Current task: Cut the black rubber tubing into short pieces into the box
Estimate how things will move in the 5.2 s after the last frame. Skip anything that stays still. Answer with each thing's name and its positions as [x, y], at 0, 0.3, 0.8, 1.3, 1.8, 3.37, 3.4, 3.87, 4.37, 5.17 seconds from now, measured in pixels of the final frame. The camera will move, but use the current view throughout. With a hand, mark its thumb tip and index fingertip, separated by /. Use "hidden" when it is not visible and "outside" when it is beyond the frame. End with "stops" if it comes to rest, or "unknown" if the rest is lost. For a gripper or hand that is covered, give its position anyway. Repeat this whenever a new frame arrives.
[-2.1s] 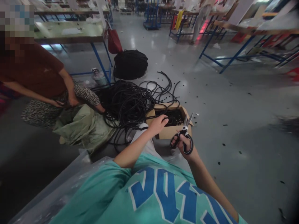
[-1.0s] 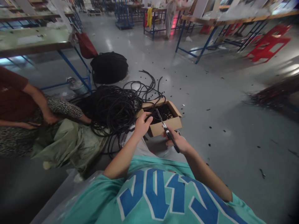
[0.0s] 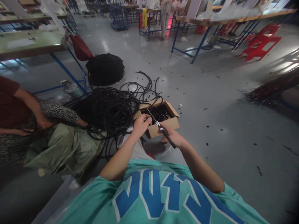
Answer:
black-handled scissors: [160, 127] [161, 121] [160, 110] [166, 107] [163, 115] [161, 108] [161, 107] [159, 105] [160, 104] [163, 105]
black rubber tubing: [146, 118] [148, 113] [151, 104] [153, 98] [152, 105] [153, 101] [153, 101] [152, 99] stops
left hand: [151, 118]/[151, 119] [153, 113]/[153, 115] [155, 105]/[154, 103] [154, 98]/[155, 99] [157, 106]/[154, 105] [156, 104]/[156, 105] [156, 103]/[156, 105] [154, 101]/[153, 104] unknown
right hand: [162, 140]/[155, 124] [162, 131]/[156, 119] [163, 118]/[157, 112] [164, 113]/[162, 108] [164, 124]/[160, 115] [163, 115]/[159, 110] [162, 115]/[159, 110] [161, 111]/[158, 109] stops

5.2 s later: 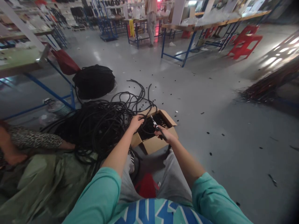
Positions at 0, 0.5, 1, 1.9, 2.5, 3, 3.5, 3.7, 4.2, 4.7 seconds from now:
black-handled scissors: [156, 126] [155, 136] [155, 136] [155, 130] [153, 123] [155, 123] [155, 121] [161, 121] [159, 137] [158, 135]
black rubber tubing: [142, 118] [141, 125] [144, 128] [144, 121] [145, 114] [145, 115] [147, 113] [146, 115] [145, 123] [148, 126]
left hand: [144, 120]/[145, 117] [146, 126]/[145, 124] [149, 130]/[149, 128] [148, 123]/[148, 126] [148, 116]/[148, 118] [149, 118]/[149, 118] [149, 115]/[149, 115] [148, 117]/[149, 116] [150, 124]/[149, 122] [152, 129]/[152, 127]
right hand: [156, 134]/[153, 128] [154, 144]/[152, 136] [155, 146]/[152, 139] [155, 140]/[152, 133] [155, 131]/[153, 129] [154, 129]/[152, 124] [155, 126]/[154, 123] [159, 127]/[158, 123] [159, 147]/[155, 138] [160, 146]/[155, 137]

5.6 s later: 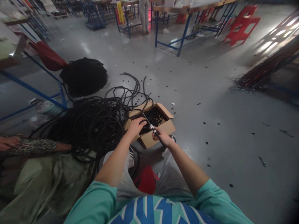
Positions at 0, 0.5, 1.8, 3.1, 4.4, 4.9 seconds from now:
black-handled scissors: [152, 128] [153, 125] [156, 114] [157, 121] [158, 124] [156, 122]
black rubber tubing: [142, 121] [142, 118] [149, 109] [144, 113] [148, 116] [146, 117]
left hand: [145, 122]/[147, 120] [146, 120]/[147, 119] [152, 107]/[151, 111] [147, 113]/[147, 113] [151, 118]/[152, 116] [150, 118]/[150, 120]
right hand: [154, 139]/[149, 130] [155, 135]/[152, 131] [157, 121]/[154, 118] [156, 129]/[153, 123] [160, 133]/[156, 128] [157, 131]/[153, 124]

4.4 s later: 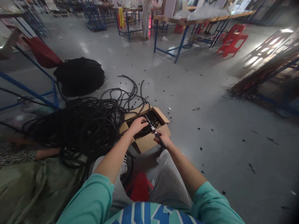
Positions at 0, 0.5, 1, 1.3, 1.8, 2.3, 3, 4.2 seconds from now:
black-handled scissors: [154, 129] [152, 127] [152, 123] [152, 120] [155, 115] [154, 131] [152, 130] [152, 125]
black rubber tubing: [143, 121] [141, 122] [142, 118] [143, 116] [144, 114] [142, 122] [143, 124] [141, 119]
left hand: [147, 124]/[148, 122] [146, 123]/[146, 125] [146, 119]/[147, 118] [147, 114]/[146, 118] [148, 112]/[147, 114] [147, 124]/[146, 123] [146, 126]/[146, 124] [144, 117]/[145, 121]
right hand: [155, 140]/[151, 134] [153, 137]/[149, 130] [154, 132]/[150, 127] [153, 128]/[150, 123] [152, 119]/[152, 118] [153, 139]/[151, 131] [153, 138]/[149, 132] [151, 131]/[150, 128]

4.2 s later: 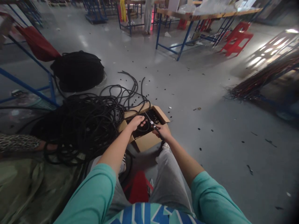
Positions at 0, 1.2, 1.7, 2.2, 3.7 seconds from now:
black-handled scissors: [153, 126] [154, 151] [152, 146] [152, 142] [150, 119]
black rubber tubing: [142, 119] [138, 135] [141, 136] [141, 133] [139, 121]
left hand: [146, 116]/[146, 121] [143, 138]/[143, 134] [145, 139]/[146, 138] [146, 136]/[145, 133] [142, 116]/[143, 120]
right hand: [153, 132]/[151, 128] [153, 162]/[151, 155] [152, 156]/[148, 146] [152, 151]/[149, 145] [150, 126]/[148, 121]

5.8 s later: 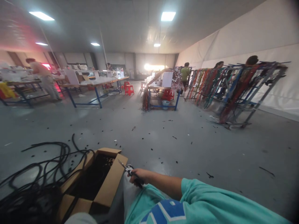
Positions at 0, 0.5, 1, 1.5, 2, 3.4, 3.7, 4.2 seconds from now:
black-handled scissors: [130, 170] [125, 166] [121, 167] [106, 163] [111, 180] [100, 177] [95, 174] [91, 167]
black rubber tubing: hidden [100, 174] [114, 185] [93, 185] [80, 191] [83, 183] [81, 179] [77, 173]
right hand: [130, 183]/[129, 178] [122, 177]/[121, 170] [116, 180]/[118, 169] [104, 173]/[103, 167] [114, 194]/[107, 183] [105, 187]/[97, 183] [101, 183]/[93, 180] [97, 174]/[90, 173]

